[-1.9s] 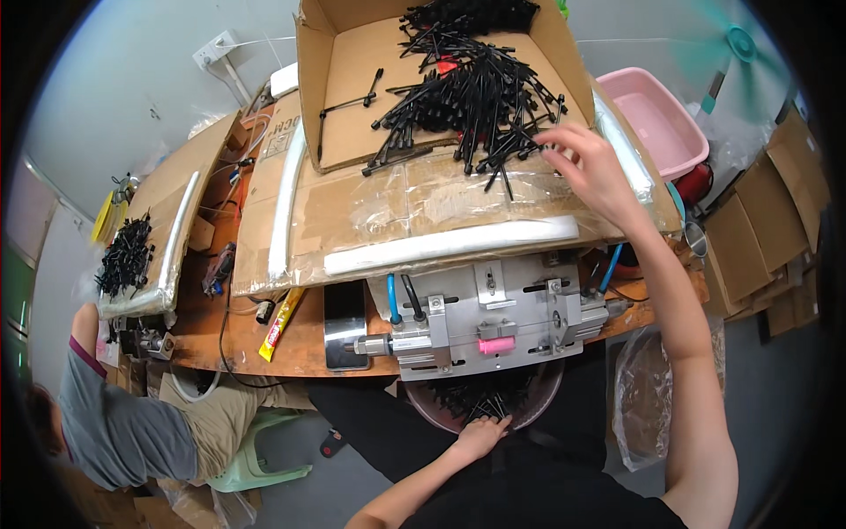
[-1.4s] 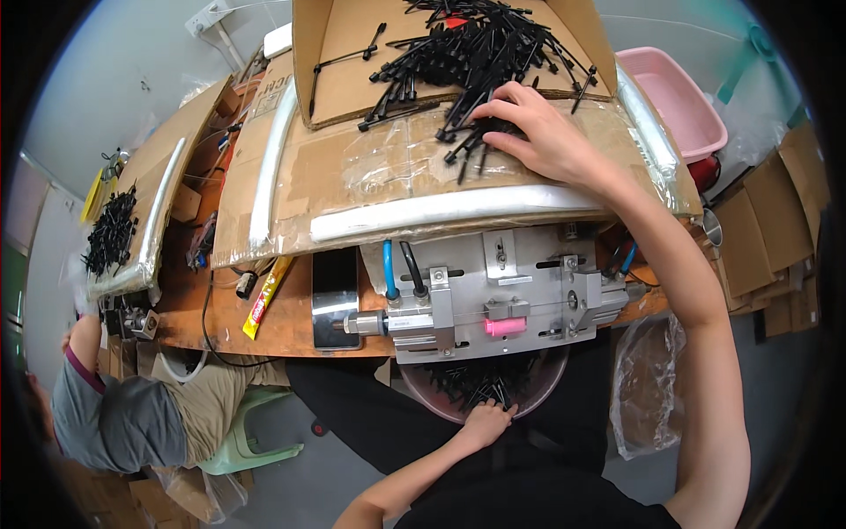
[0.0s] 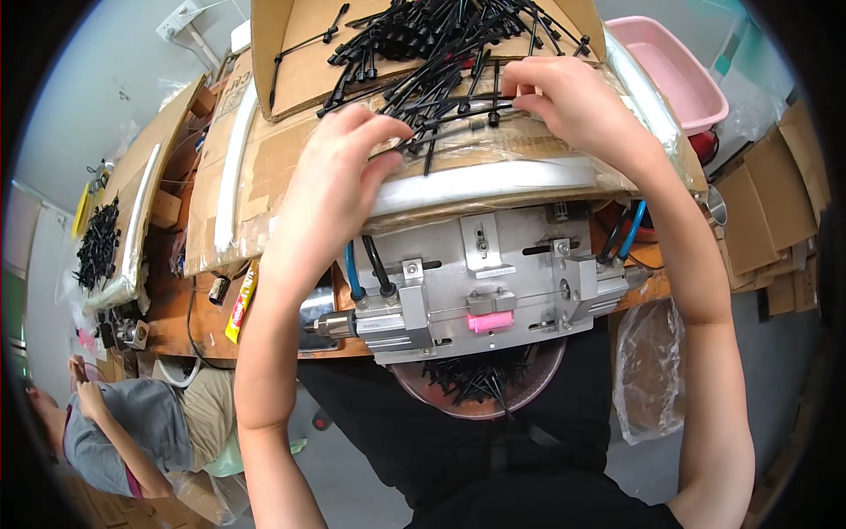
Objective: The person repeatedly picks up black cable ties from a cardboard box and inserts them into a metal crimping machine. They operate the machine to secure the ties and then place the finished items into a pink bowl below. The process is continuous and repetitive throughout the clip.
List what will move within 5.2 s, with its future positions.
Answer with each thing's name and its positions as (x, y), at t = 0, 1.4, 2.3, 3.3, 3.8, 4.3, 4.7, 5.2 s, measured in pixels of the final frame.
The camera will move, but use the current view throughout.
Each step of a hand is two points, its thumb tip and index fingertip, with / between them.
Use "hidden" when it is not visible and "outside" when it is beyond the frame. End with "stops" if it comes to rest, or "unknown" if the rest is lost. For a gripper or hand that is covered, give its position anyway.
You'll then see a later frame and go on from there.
black plastic wand: (443, 132) (440, 276) (496, 317) hidden hidden hidden hidden hidden
black plastic wand: (469, 114) (629, 117) (530, 309) hidden hidden hidden hidden hidden
black plastic wand: hidden hidden hidden (427, 110) (391, 165) (490, 307) (489, 306) hidden
black plastic wand: hidden hidden hidden (472, 122) (611, 73) (653, 149) (656, 223) (492, 316)
left hand: (387, 148)/(399, 125) (444, 345)/(441, 292) (494, 379)/(483, 321) (396, 102)/(409, 88) (377, 181)/(402, 142) (489, 364)/(494, 317) (485, 362)/(495, 312) (354, 146)/(372, 128)
right hand: (519, 97)/(516, 86) (681, 148)/(649, 139) (520, 361)/(531, 314) (476, 123)/(479, 110) (620, 96)/(601, 72) (680, 194)/(664, 158) (609, 297)/(629, 269) (492, 366)/(491, 321)

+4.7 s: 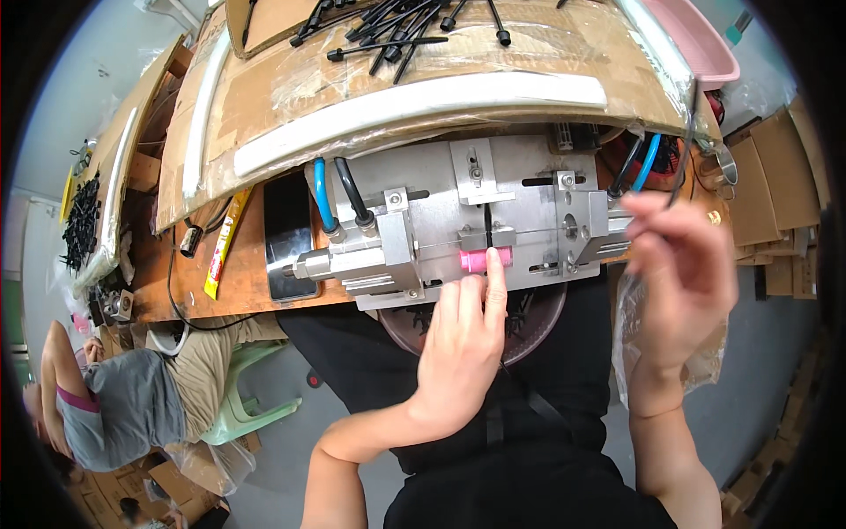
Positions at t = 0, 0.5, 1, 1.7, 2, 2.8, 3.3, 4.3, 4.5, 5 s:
black plastic wand: (685, 152) (492, 256) hidden hidden hidden hidden hidden hidden hidden hidden
black plastic wand: (387, 45) (392, 42) (494, 249) hidden hidden hidden hidden hidden hidden hidden
black plastic wand: (496, 19) (496, 19) (508, 19) (494, 256) (497, 257) hidden hidden hidden hidden hidden
black plastic wand: hidden hidden hidden (386, 27) (392, 25) (482, 251) (490, 245) hidden hidden hidden
black plastic wand: hidden hidden hidden (489, 25) (489, 25) (649, 47) (581, 228) hidden hidden hidden
black plastic wand: hidden hidden hidden hidden hidden hidden hidden (380, 36) (408, 28) (472, 245)
black plastic wand: hidden hidden hidden hidden hidden hidden hidden (386, 18) (432, 18) (658, 15)
left hand: (484, 308)/(495, 249) (336, 65)/(357, 45) (491, 316)/(498, 261) (376, 40)/(383, 22) (371, 47)/(381, 23) (490, 316)/(494, 263) (486, 311)/(493, 253) (350, 56)/(361, 34) (364, 40)/(374, 21) (479, 323)/(482, 270)
right hand: (631, 234)/(655, 201) (492, 314)/(492, 259) (513, 19)/(518, 4) (501, 312)/(497, 263) (512, 310)/(499, 259) (661, 85)/(645, 59) (558, 281)/(576, 225) (401, 1)/(400, 1) (454, 16)/(450, 6) (681, 24)/outside

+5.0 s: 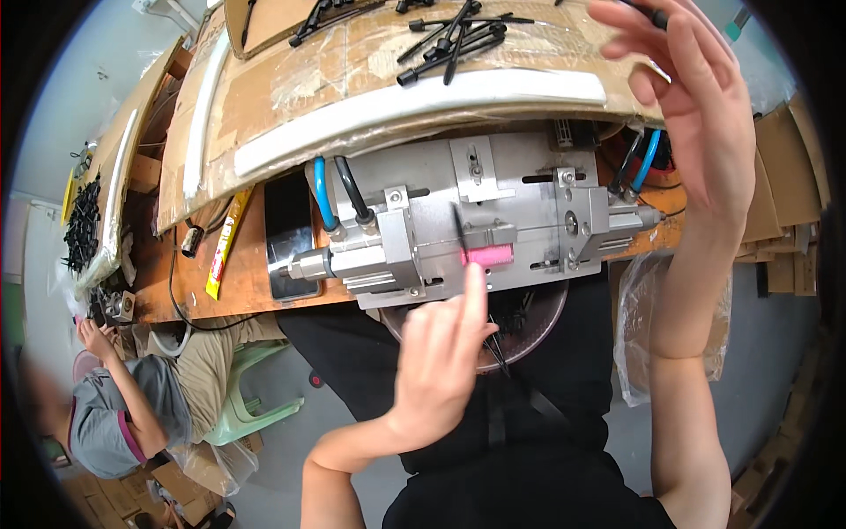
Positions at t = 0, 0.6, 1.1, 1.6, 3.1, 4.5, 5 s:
black plastic wand: (464, 245) (487, 242) hidden hidden hidden hidden hidden
black plastic wand: (641, 8) (552, 231) (486, 254) hidden hidden hidden hidden
black plastic wand: hidden hidden hidden (409, 40) (486, 256) hidden hidden
black plastic wand: hidden hidden hidden hidden (437, 44) (485, 229) hidden
black plastic wand: hidden hidden hidden hidden hidden (566, 258) (484, 252)
black plastic wand: hidden hidden hidden hidden (445, 57) (445, 57) (421, 65)
left hand: (474, 321)/(475, 269) (481, 316)/(485, 253) (446, 321)/(450, 246) (379, 22)/(388, 5) (399, 38)/(421, 21) (486, 295)/(490, 230) (376, 92)/(394, 76)
right hand: (664, 16)/outside (543, 289)/(557, 234) (499, 311)/(490, 259) (451, 30)/(434, 23) (499, 316)/(486, 264) (544, 292)/(554, 246) (488, 319)/(481, 259)

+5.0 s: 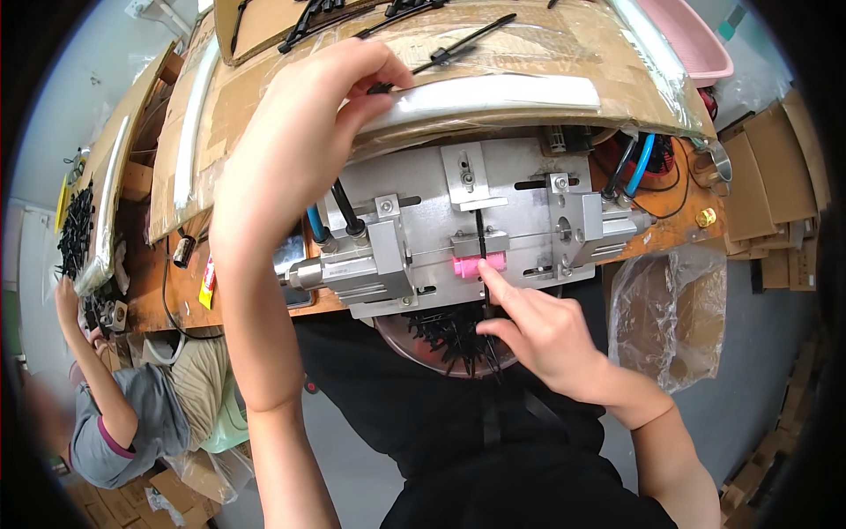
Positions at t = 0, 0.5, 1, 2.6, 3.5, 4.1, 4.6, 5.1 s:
black plastic wand: (423, 67) (490, 248) (483, 272) hidden hidden hidden hidden hidden
black plastic wand: (473, 36) (414, 23) (430, 67) (571, 269) hidden hidden hidden hidden
black plastic wand: hidden hidden outside (478, 249) hidden hidden hidden hidden
black plastic wand: hidden hidden hidden hidden outside (353, 63) (400, 244) (484, 246)
black plastic wand: hidden hidden hidden hidden hidden outside (516, 6) (680, 86)
left hand: (377, 95)/(395, 78) (479, 316)/(493, 256) (388, 11)/(406, 0) (471, 319)/(480, 258) (376, 9)/outside (305, 90)/(312, 64) (425, 302)/(399, 223) (497, 313)/(492, 253)
right hand: (487, 325)/(481, 265) (431, 18)/(429, 17) (440, 42)/(435, 34) (559, 291)/(570, 250) outside (477, 2)/outside (529, 19)/(525, 2) (687, 119)/(663, 66)

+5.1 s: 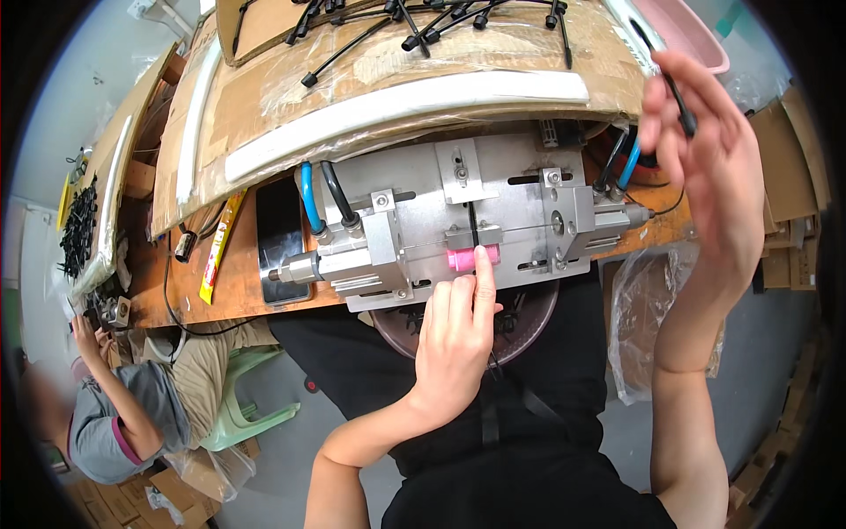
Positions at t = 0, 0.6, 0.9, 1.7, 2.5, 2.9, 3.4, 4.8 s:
black plastic wand: (664, 75) (477, 254) (475, 252) hidden hidden hidden hidden hidden
black plastic wand: (463, 19) (454, 24) (359, 38) (479, 242) hidden hidden hidden hidden
black plastic wand: (564, 37) (564, 37) (564, 37) (658, 4) (471, 257) hidden hidden hidden
black plastic wand: (346, 49) (346, 49) (346, 49) (346, 49) (330, 88) (477, 257) (488, 267) hidden
black plastic wand: hidden hidden hidden hidden (623, 69) (616, 45) (510, 257) hidden
left hand: (490, 309)/(484, 249) (421, 53)/(425, 37) (312, 69)/(320, 52) (473, 309)/(483, 248) (294, 140)/(309, 114) (483, 324)/(481, 265) (440, 61)/(465, 24) (472, 309)/(485, 250)
right hand: (673, 108)/(649, 57) (473, 313)/(480, 261) (544, 220)/(535, 175) (680, 22)/outside (531, 273)/(524, 241) (621, 73)/(620, 62) (507, 315)/(510, 270) (596, 254)/(590, 218)

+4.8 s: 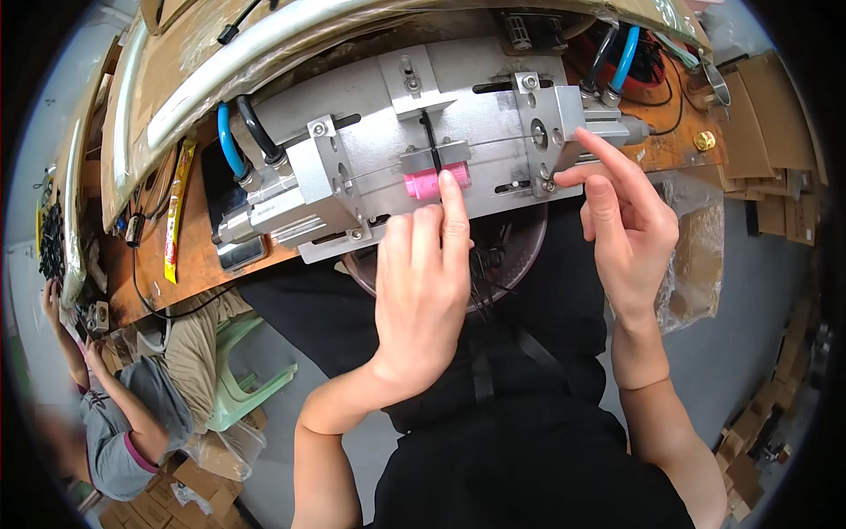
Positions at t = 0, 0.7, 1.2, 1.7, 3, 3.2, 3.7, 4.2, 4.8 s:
black plastic wand: (434, 152) (435, 154) (438, 150) (436, 149) (408, 246) (319, 253) (348, 303) (373, 347) (315, 310)
black plastic wand: hidden hidden hidden (485, 249) (595, 268) (579, 266) (562, 280) (446, 350) (373, 328)
left hand: (447, 245)/(451, 173) (439, 244)/(448, 168) (446, 243)/(454, 168) (450, 244)/(455, 170) (418, 340)/(413, 324) (361, 324)/(357, 315) (386, 328)/(386, 316) (437, 352)/(445, 356) (360, 321)/(375, 283)
right hand: (590, 170)/(580, 129) (497, 295)/(493, 291) (481, 297)/(476, 287) (484, 259)/(484, 243) (606, 262)/(576, 250) (583, 270)/(570, 255) (563, 300)/(570, 292) (492, 343)/(477, 343) (482, 292)/(482, 288)

